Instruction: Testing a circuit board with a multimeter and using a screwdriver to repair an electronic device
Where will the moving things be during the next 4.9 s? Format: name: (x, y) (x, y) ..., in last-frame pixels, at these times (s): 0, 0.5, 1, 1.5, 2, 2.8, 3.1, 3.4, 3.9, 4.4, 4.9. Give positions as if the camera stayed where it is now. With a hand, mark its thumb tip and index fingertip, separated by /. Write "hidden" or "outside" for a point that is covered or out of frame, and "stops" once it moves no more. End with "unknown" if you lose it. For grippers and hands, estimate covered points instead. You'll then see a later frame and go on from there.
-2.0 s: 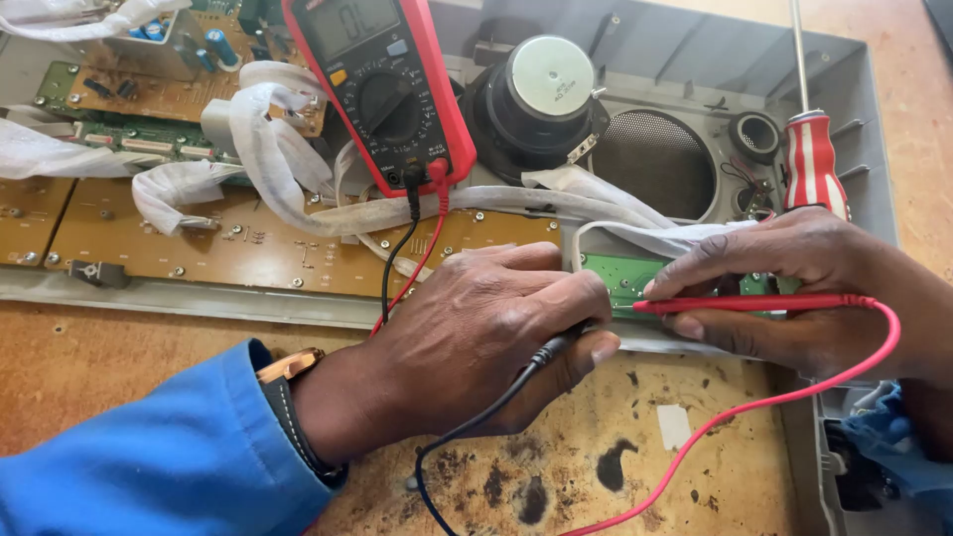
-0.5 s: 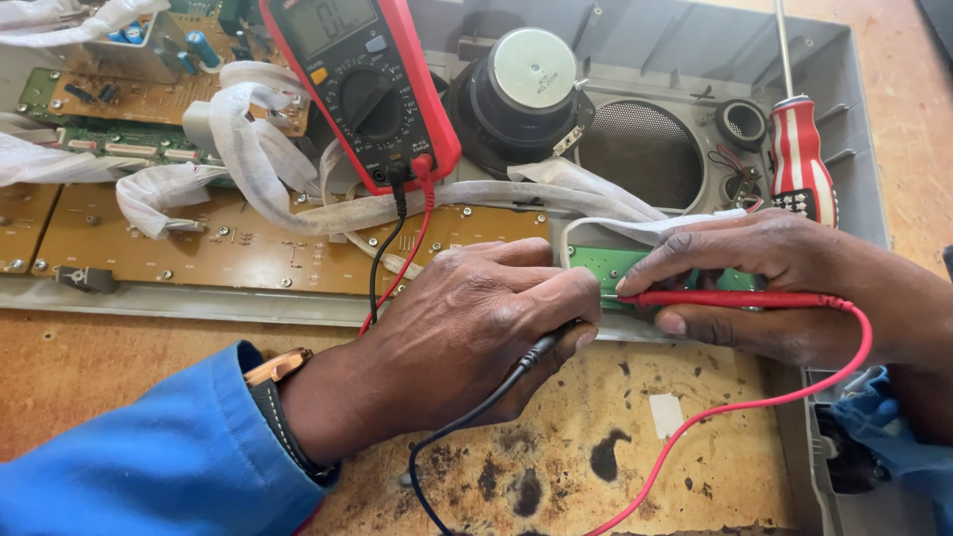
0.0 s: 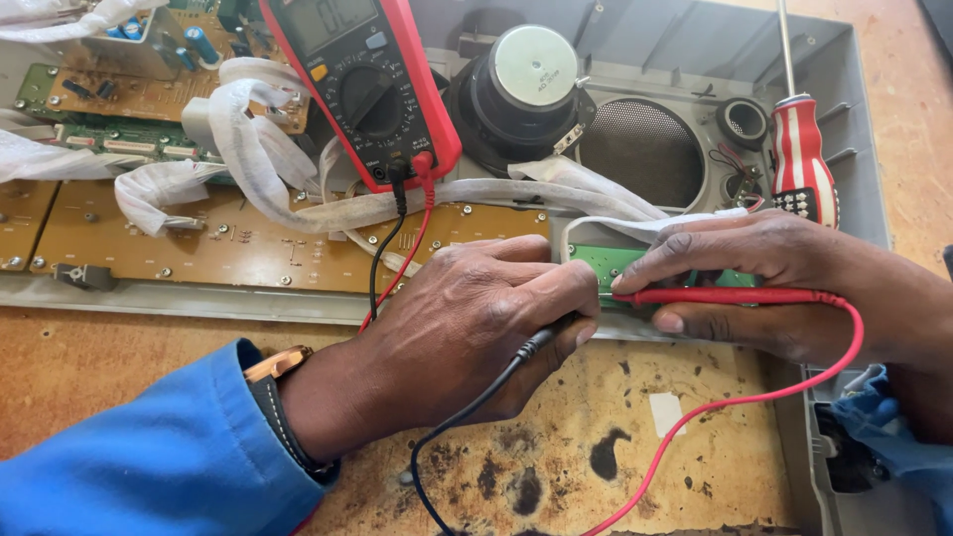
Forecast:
red multimeter probe: (727, 295) (727, 293) (733, 295) (738, 295) (741, 299) (749, 284) (736, 290) (737, 285) (771, 283) (781, 273) (771, 272)
black multimeter probe: (549, 331) (550, 336) (552, 336) (551, 339) (554, 337) (550, 320) (549, 312) (546, 316) (559, 343) (564, 348) (565, 340)
left hand: (593, 320)/(566, 322) (590, 323)/(567, 321) (595, 327)/(571, 322) (599, 334)/(572, 325) (596, 326)/(572, 325) (604, 318)/(591, 298) (593, 307)/(571, 305) (587, 305)/(564, 309) (608, 345)/(614, 312) (609, 352)/(625, 309) (612, 349)/(623, 310)
right hand: (660, 329)/(612, 299) (657, 327)/(612, 296) (661, 327)/(617, 299) (666, 327)/(624, 293) (667, 328)/(628, 308) (666, 313)/(642, 275) (661, 321)/(633, 284) (661, 315)/(631, 284) (682, 307)/(661, 274) (686, 301)/(671, 281) (674, 300)/(654, 290)

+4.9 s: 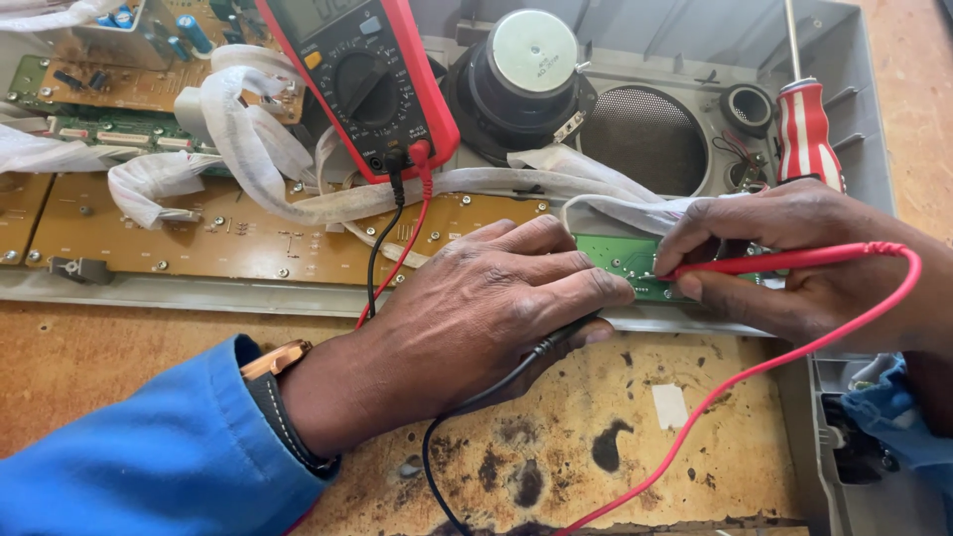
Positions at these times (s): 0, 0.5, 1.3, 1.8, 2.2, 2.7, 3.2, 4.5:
red multimeter probe: (777, 261) (787, 262) (783, 259) (786, 262) (785, 262) (787, 261) (833, 254) (816, 275)
black multimeter probe: (566, 331) (568, 341) (566, 340) (566, 338) (567, 337) (568, 337) (629, 280) (624, 269)
left hand: (614, 339)/(625, 300) (612, 344)/(629, 309) (613, 346)/(628, 307) (615, 348)/(630, 308) (616, 342)/(631, 307) (616, 346)/(631, 306) (673, 298)/(678, 264) (666, 285)/(661, 266)
right hand: (678, 290)/(657, 280) (680, 297)/(674, 293) (681, 295)/(671, 282) (682, 297)/(672, 287) (681, 292)/(671, 285) (682, 294)/(667, 282) (728, 275)/(713, 257) (711, 293)/(699, 277)

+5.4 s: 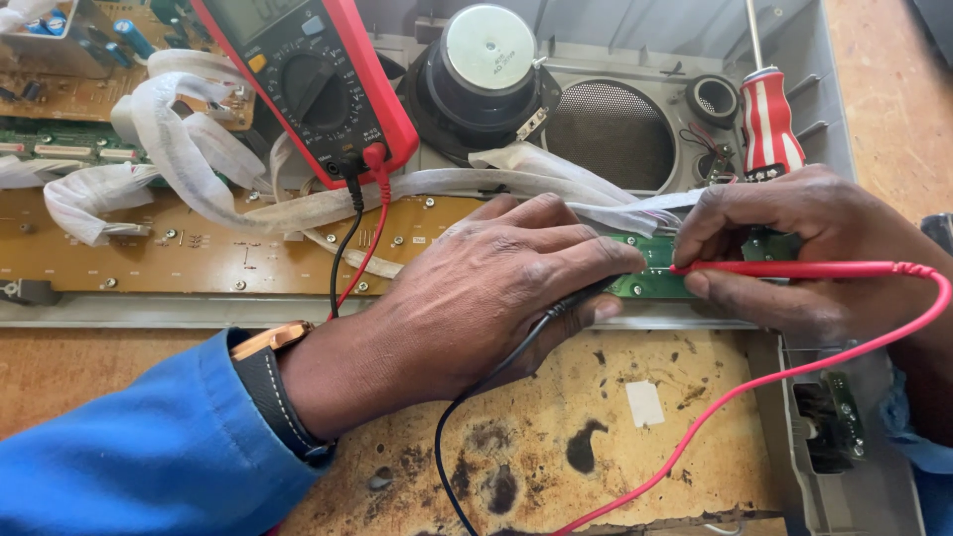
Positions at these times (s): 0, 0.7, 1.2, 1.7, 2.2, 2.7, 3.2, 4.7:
red multimeter probe: (797, 270) (790, 267) (783, 262) (812, 260) (814, 267) (804, 249) (884, 236) (866, 256)
black multimeter probe: (584, 293) (582, 292) (584, 281) (584, 283) (581, 311) (582, 313) (587, 307) (641, 355)
left hand: (619, 307)/(642, 268) (619, 311)/(637, 274) (621, 297)/(612, 280) (624, 297)/(615, 279) (628, 326)/(649, 284) (628, 329)/(646, 290) (639, 314)/(662, 264) (691, 338)/(707, 296)
right hand: (686, 285)/(675, 275) (681, 288)/(671, 272) (680, 273)/(677, 256) (695, 270)/(689, 250) (704, 286)/(700, 281) (698, 284)/(691, 268) (766, 270)/(756, 251) (752, 287)/(744, 271)

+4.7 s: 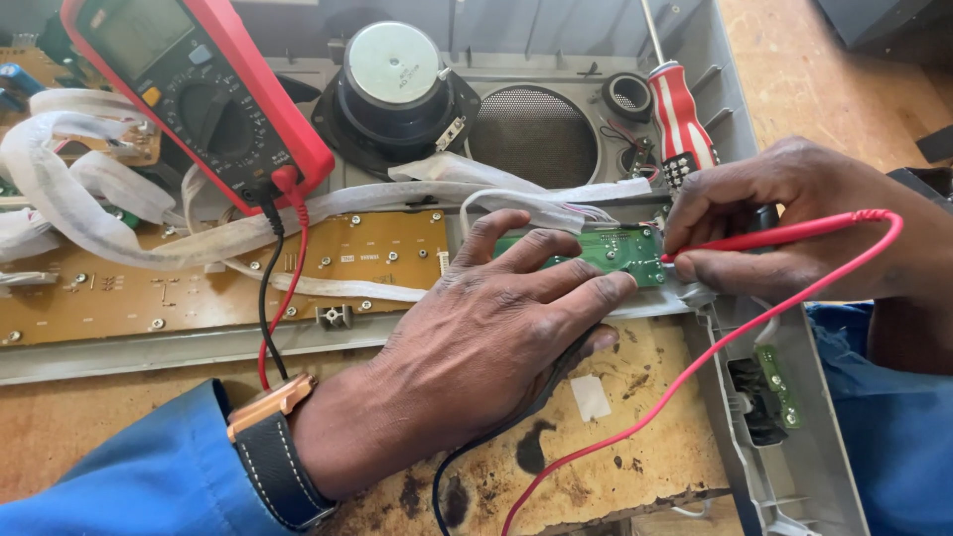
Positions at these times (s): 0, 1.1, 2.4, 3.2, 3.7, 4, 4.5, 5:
red multimeter probe: (774, 235) (762, 229) (763, 237) (775, 136) hidden outside outside outside
black multimeter probe: (572, 354) (590, 348) (586, 350) (572, 320) hidden outside outside outside
red and white striped screwdriver: (670, 85) (670, 85) (670, 85) (670, 85) (670, 85) (670, 85) (693, 74) (756, 42)
left hand: (614, 332)/(629, 290) (627, 326)/(637, 265) (622, 331)/(634, 268) (644, 335)/(705, 213) unknown
right hand: (678, 275)/(670, 261) (670, 254)/(671, 245) (670, 256)/(664, 248) (731, 198)/(705, 211) (315, 168)/(466, 224) outside/(532, 105) (662, 88)/(700, 74) outside

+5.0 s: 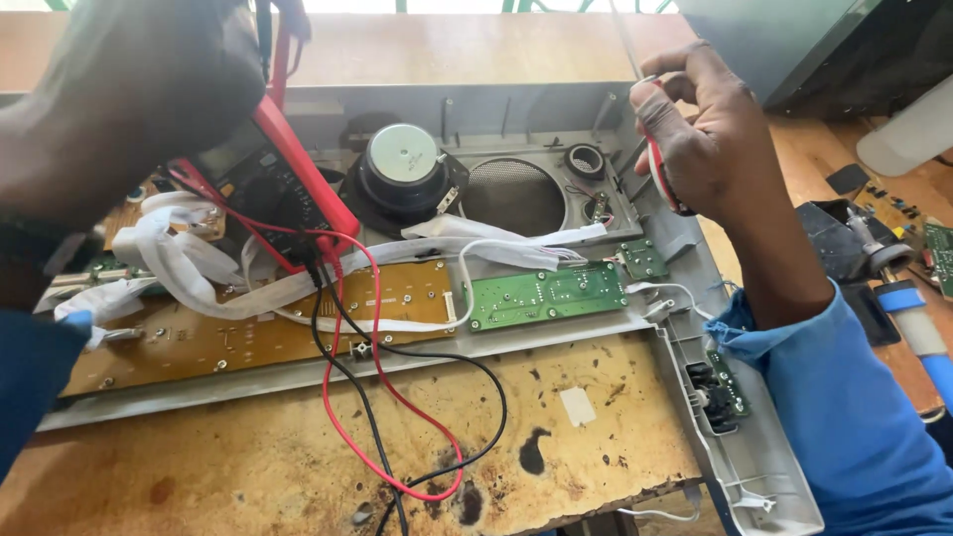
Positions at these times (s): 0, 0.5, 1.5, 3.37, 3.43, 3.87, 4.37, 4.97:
red multimeter probe: (280, 60) (303, 89) (349, 150) stops
black multimeter probe: (262, 30) (306, 80) (391, 176) hidden hidden hidden hidden hidden
red digital multimeter: (268, 186) (227, 130) (285, 197) (268, 170) (268, 170) (268, 170) (268, 170) (287, 149)
red and white striped screwdriver: (652, 127) (616, 107) (726, 81) (787, 97) (787, 98) (789, 97) (892, 89) (848, 145)
black speaker with silver magnet: (404, 179) (404, 179) (404, 179) (527, 193) (526, 192) (522, 198) (522, 201) (517, 178)
left hand: (217, 36)/(282, 55) (320, 196)/(426, 146) (253, 174)/(255, 162) (537, 210)/(563, 155) (536, 209)/(567, 158) (553, 191)/(553, 180) (547, 186)/(539, 186) (413, 169)/(461, 133)
right hand: (642, 89)/(642, 81) (637, 145)/(645, 107) outside/(850, 12) (859, 42)/(827, 99) (836, 47)/(821, 116) (837, 43)/(831, 124) (915, 82)/(910, 82) (918, 65)/(925, 93)

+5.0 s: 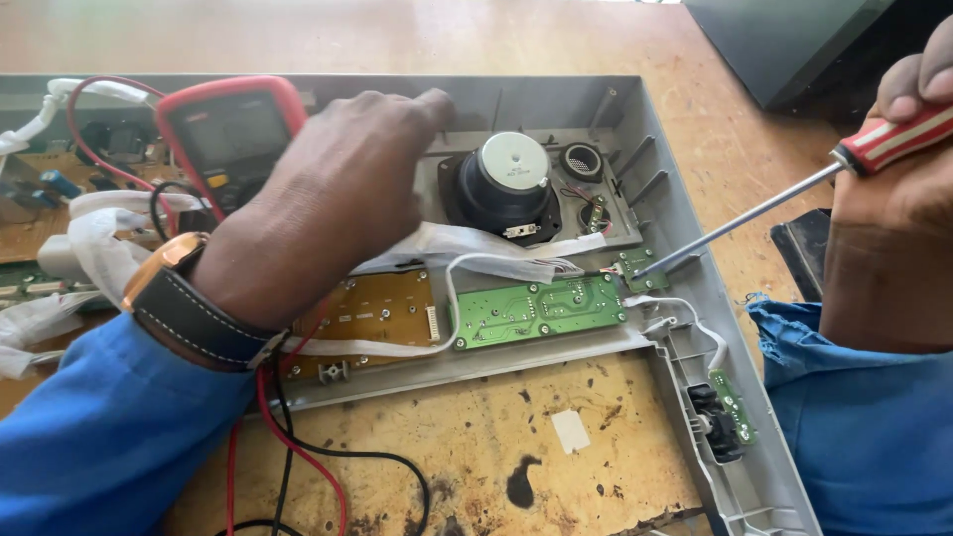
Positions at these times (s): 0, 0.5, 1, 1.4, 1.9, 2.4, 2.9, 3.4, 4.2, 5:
red digital multimeter: (235, 152) (223, 177) stops
red and white striped screwdriver: (864, 150) (867, 162) (863, 171) (861, 182) (857, 186) (854, 181) (837, 167) (837, 168) (858, 125) (827, 126)
left hand: (388, 172)/(443, 132) (619, 266)/(672, 232) (686, 262)/(694, 268) (693, 263)/(692, 267) (686, 260)/(682, 265) (681, 268)/(669, 269) (687, 270)/(666, 271) (699, 247)/(737, 260) (737, 247)/(718, 241) (728, 244)/(702, 236)
right hand: (944, 65)/(951, 96) outside outside outside outside outside outside outside outside outside/(871, 43)

